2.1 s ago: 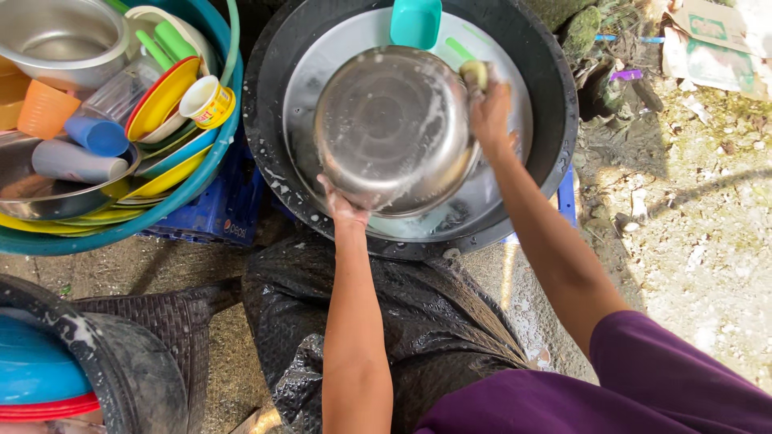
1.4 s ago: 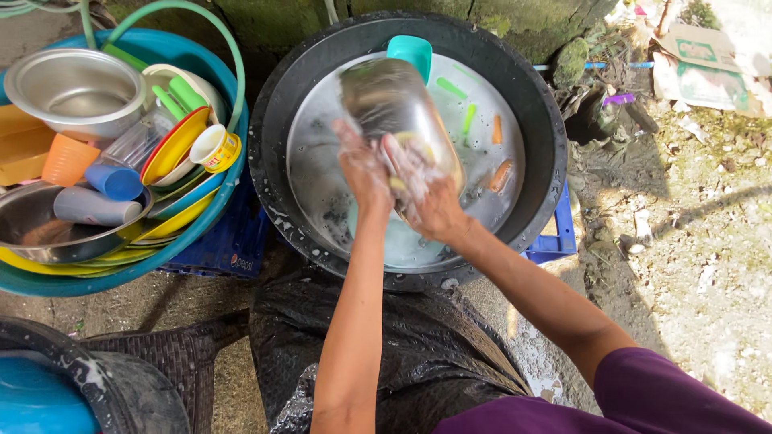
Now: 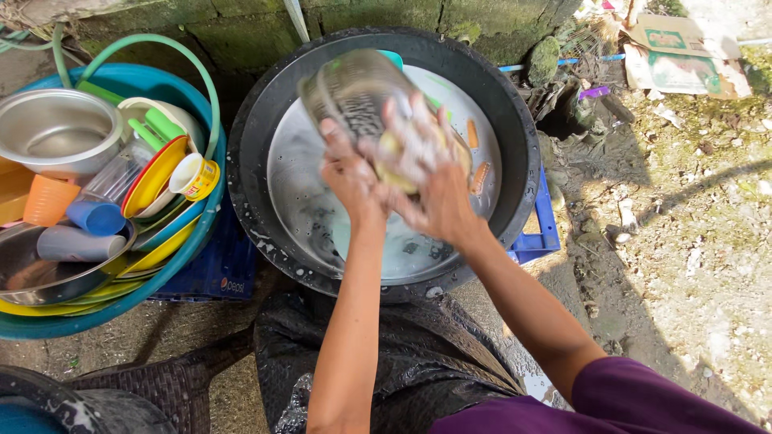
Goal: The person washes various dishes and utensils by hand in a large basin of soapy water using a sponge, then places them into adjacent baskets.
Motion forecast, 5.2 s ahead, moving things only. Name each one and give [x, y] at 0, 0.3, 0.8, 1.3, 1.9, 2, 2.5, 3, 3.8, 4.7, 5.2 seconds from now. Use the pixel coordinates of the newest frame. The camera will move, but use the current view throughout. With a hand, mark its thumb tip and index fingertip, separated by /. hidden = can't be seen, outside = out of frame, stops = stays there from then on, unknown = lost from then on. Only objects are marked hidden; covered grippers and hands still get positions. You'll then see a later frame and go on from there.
large stainless steel bowl: [376, 121] [399, 122] [430, 102] [165, 200] outside outside outside hidden hidden hidden hidden
yellow sponge: [413, 157] hidden hidden hidden outside outside outside [300, 181] [401, 221] [322, 230] [328, 194]
pale yellow plastic cup: hidden hidden hidden [403, 185] [403, 185] [403, 185] [403, 185] [403, 185] [383, 212] [328, 231] [323, 224]
left hand: [325, 125]/[363, 128] [348, 126]/[389, 139] [450, 168]/[438, 162] [329, 216]/[301, 218] outside outside outside [295, 189]/[264, 155] [350, 216]/[360, 222] [317, 226]/[313, 219] [291, 216]/[311, 211]
right hand: [383, 188]/[372, 145] [454, 64]/[439, 74] [429, 158]/[420, 142] [300, 177]/[263, 190] outside outside outside [299, 185]/[287, 170] [385, 223]/[392, 204] [305, 253]/[289, 231] [340, 213]/[331, 195]

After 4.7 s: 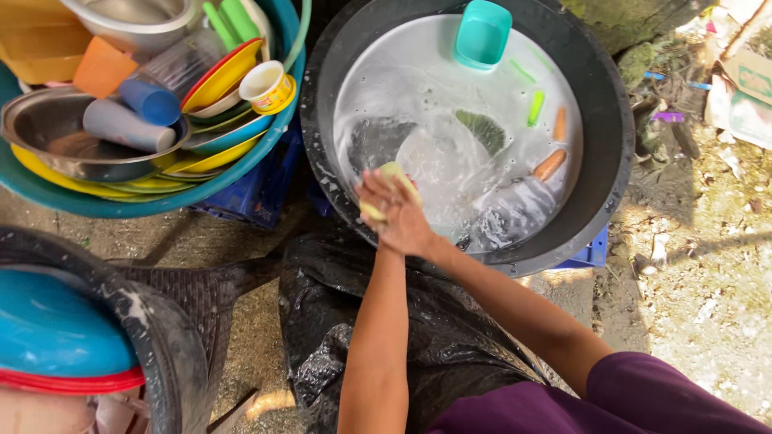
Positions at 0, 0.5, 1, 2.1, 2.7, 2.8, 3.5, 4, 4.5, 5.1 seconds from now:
yellow sponge: [388, 193] [392, 153] [274, 63] [305, 108] [361, 94] [378, 143] [389, 184] [405, 170] [410, 211] [420, 146]
pale yellow plastic cup: [386, 193] [388, 185] [274, 133] [278, 145] [367, 168] [376, 174] [383, 179] [391, 187] [388, 186] [416, 189]
yellow dish soap tub: [268, 88] [268, 88] [256, 89] [292, 101] stops
left hand: [367, 183]/[370, 176] [353, 166]/[370, 166] [252, 111]/[235, 115] [237, 155]/[260, 138] [311, 153]/[364, 138] [332, 166]/[371, 151] [356, 167]/[386, 153] [344, 174]/[381, 161] [406, 170]/[357, 160] [394, 163]/[420, 163]
right hand: [364, 212]/[353, 184] [399, 177]/[394, 155] [285, 76]/[263, 47] [323, 131]/[293, 113] [355, 99]/[369, 92] [375, 156]/[386, 147] [378, 192]/[387, 185] [404, 158]/[409, 170] [419, 196]/[416, 198] [397, 122]/[417, 123]

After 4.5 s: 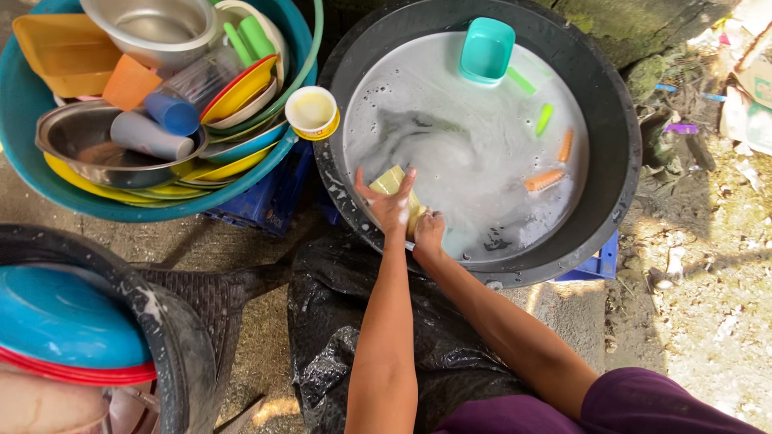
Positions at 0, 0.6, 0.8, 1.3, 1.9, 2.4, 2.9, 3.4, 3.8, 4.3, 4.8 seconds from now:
yellow sponge: [419, 219] [427, 155] [432, 176] [422, 205] [441, 176] [415, 200] [421, 190] [424, 178] [429, 160] [384, 170] [65, 362]
pale yellow plastic cup: [396, 193] [424, 194] [422, 201] [423, 221] [416, 194] [411, 200] [414, 197] [417, 198] [410, 177] [340, 146] outside
left hand: [414, 178]/[367, 169] [402, 171]/[427, 172] [394, 166]/[433, 183] [420, 178]/[435, 193] [391, 173]/[414, 180] [382, 178]/[397, 181] [405, 178]/[416, 181] [406, 174]/[430, 189] [388, 169]/[404, 159] [361, 134]/[304, 116] outside
right hand: [427, 205]/[424, 206] [405, 132]/[425, 134] [401, 166]/[397, 161] [416, 215]/[430, 214] [424, 164]/[444, 163] [397, 221]/[410, 212] [408, 209]/[426, 206] [421, 155]/[426, 169] [433, 161]/[439, 154] [377, 186]/[369, 141] [70, 389]/outside

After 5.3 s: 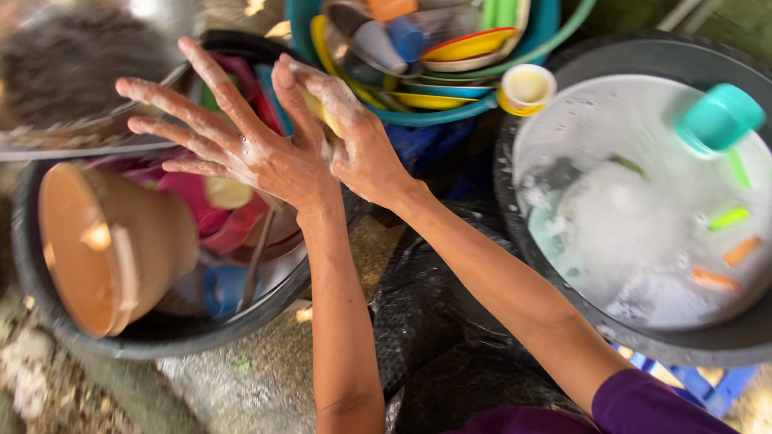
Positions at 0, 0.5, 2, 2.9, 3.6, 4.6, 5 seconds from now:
yellow sponge: [326, 111] [592, 161] [567, 212] [519, 232] [564, 189] hidden hidden
orange plastic cup: [715, 281] [715, 281] [533, 223] [513, 199] [542, 224] [550, 234] [550, 219]
left hand: [278, 68]/[196, 56] [615, 138]/[601, 91] [531, 198]/[534, 205] [488, 188]/[507, 195] [548, 202]/[549, 214] [549, 200]/[566, 223] [547, 189]/[555, 211]
right hand: [304, 131]/[292, 71] [570, 163]/[586, 136] [549, 212]/[581, 198] [510, 228]/[528, 204] [555, 189]/[566, 167] [543, 202]/[547, 226] [563, 181]/[556, 206]

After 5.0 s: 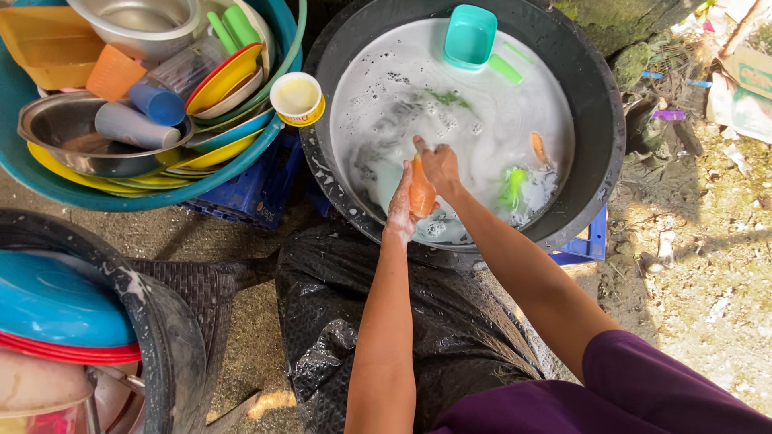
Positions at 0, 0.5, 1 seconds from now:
orange plastic cup: [421, 189] [405, 179] [411, 184]
left hand: [404, 163]/[426, 174] [407, 166]/[388, 159] [414, 171]/[395, 159]
right hand: [419, 142]/[429, 164] [428, 175]/[425, 161] [428, 176]/[426, 149]

